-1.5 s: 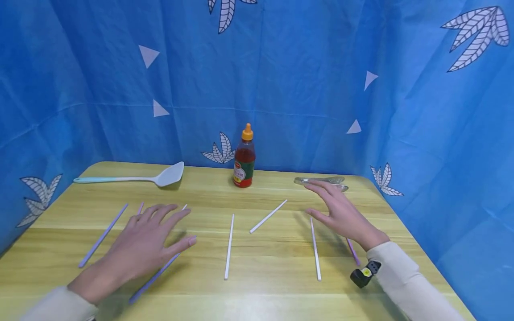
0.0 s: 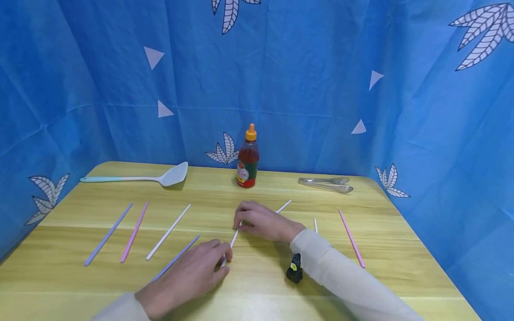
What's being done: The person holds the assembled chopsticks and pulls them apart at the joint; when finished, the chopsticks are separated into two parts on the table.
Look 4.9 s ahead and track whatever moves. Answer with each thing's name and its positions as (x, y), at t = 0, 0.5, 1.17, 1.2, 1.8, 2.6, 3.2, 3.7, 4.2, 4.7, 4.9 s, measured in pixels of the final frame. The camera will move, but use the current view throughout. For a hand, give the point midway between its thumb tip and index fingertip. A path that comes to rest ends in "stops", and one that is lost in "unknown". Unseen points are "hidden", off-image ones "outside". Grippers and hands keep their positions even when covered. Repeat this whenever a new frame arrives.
white chopstick handle half: (226, 258) (210, 238) (220, 231) (221, 232) (203, 217) (220, 203) (221, 204) (217, 205) (212, 205) stops
white chopstick tip half: (236, 234) (235, 225) (240, 232) (240, 232) (273, 210) (254, 203) (253, 205) (259, 205) stops
white chopstick tip half: (284, 207) (284, 207) (284, 207) (284, 207) (284, 207) (284, 207) (284, 207) (284, 207) (281, 216) stops
left hand: (231, 264) (214, 238) (224, 233) (226, 233) (208, 218) (223, 204) (223, 204) (244, 211) (266, 228) (265, 227) (261, 223)
right hand: (239, 229) (242, 222) (245, 235) (246, 235) (274, 212) (257, 204) (258, 203) (280, 206) (284, 212) stops

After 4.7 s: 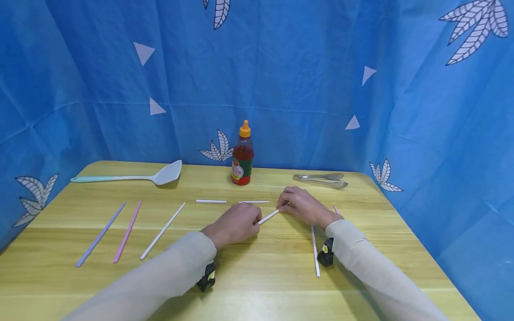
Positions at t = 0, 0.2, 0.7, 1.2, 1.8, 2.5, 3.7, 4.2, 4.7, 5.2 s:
white chopstick handle half: (261, 221) (259, 218) (244, 214) (240, 213) (234, 217) (238, 215) (223, 209) (199, 203) (210, 203) (214, 209)
white chopstick tip half: (276, 211) (276, 210) (266, 212) (252, 212) (245, 216) (241, 215) (259, 208) (279, 196) (261, 197) (245, 204)
left hand: (261, 224) (257, 219) (244, 214) (241, 214) (235, 218) (240, 216) (218, 209) (204, 202) (213, 203) (217, 208)
right hand: (280, 209) (279, 207) (270, 212) (256, 215) (252, 218) (248, 217) (275, 211) (282, 198) (263, 200) (251, 206)

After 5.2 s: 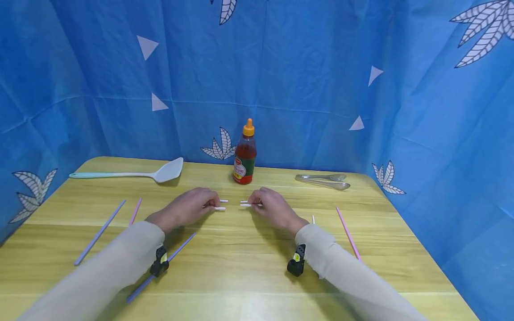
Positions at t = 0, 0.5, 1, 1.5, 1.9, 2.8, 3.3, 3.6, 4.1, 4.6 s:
white chopstick handle half: (155, 241) (155, 241) (155, 241) (155, 241) (156, 238) (186, 241) (201, 242) (208, 238) (212, 230) (218, 232)
white chopstick tip half: (176, 214) (176, 214) (176, 214) (176, 214) (176, 214) (219, 230) (227, 238) (233, 236) (242, 231) (246, 231)
left hand: (219, 207) (219, 209) (208, 202) (172, 225) (167, 233) (189, 240) (205, 238) (213, 235) (226, 230) (231, 232)
right hand: (253, 205) (252, 208) (251, 208) (251, 208) (251, 208) (235, 212) (233, 237) (236, 237) (238, 232) (239, 233)

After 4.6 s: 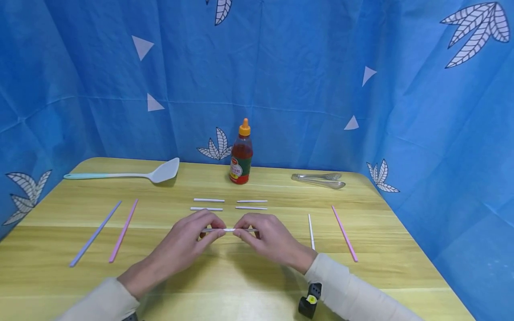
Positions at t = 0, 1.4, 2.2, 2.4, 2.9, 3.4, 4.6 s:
white chopstick handle half: (214, 230) (220, 231) (184, 213) (176, 209) (193, 207) (210, 208) (215, 215)
white chopstick tip half: (243, 230) (246, 231) (279, 215) (286, 211) (264, 206) (249, 208) (251, 215)

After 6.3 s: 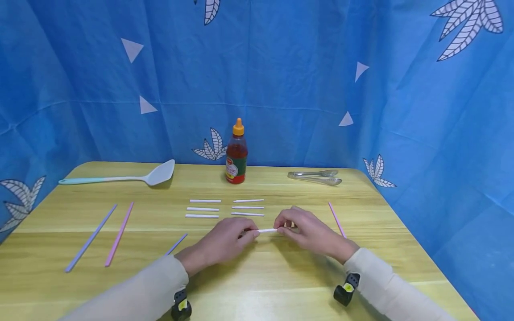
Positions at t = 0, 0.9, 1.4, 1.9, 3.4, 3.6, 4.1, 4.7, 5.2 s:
white chopstick handle half: (260, 231) (225, 227) (221, 226) hidden (200, 222) (199, 223) (186, 225) stops
white chopstick tip half: (278, 229) (256, 224) (251, 225) (254, 219) (239, 221) stops
purple chopstick handle half: (125, 283) (125, 283) (125, 283) (125, 283) (125, 283) (125, 283) (125, 283) (110, 297) (149, 267)
purple chopstick tip half: (177, 243) (177, 243) (177, 243) (177, 243) (177, 243) (177, 243) (177, 243) (170, 250) (182, 254)
left hand: (260, 234) (243, 226) (238, 227) unknown
right hand: (278, 229) (249, 224) (247, 225) (258, 219) (245, 221) (244, 221) (243, 221) (244, 221) (241, 216)

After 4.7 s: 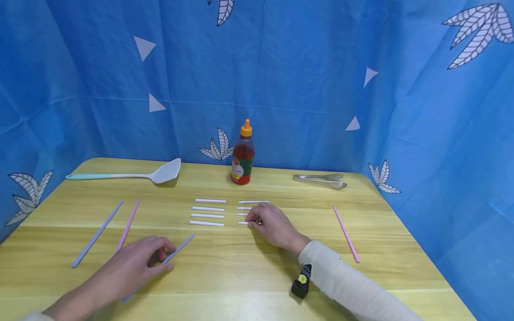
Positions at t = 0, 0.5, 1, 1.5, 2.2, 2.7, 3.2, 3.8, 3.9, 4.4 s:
purple chopstick handle half: (133, 293) (170, 264) (201, 248) (217, 241) (216, 239) (221, 238) (194, 224) (211, 227) (212, 230) (213, 233)
purple chopstick tip half: (180, 249) (191, 253) (225, 240) (235, 238) (238, 239) (241, 238) (277, 225) (260, 229) (256, 230) (248, 231)
left hand: (179, 258) (179, 262) (207, 247) (221, 240) (227, 239) (231, 237) (201, 223) (213, 227) (214, 228) (214, 231)
right hand: (249, 222) (247, 217) (233, 230) (239, 238) (239, 242) (243, 241) (272, 227) (261, 230) (257, 231) (249, 231)

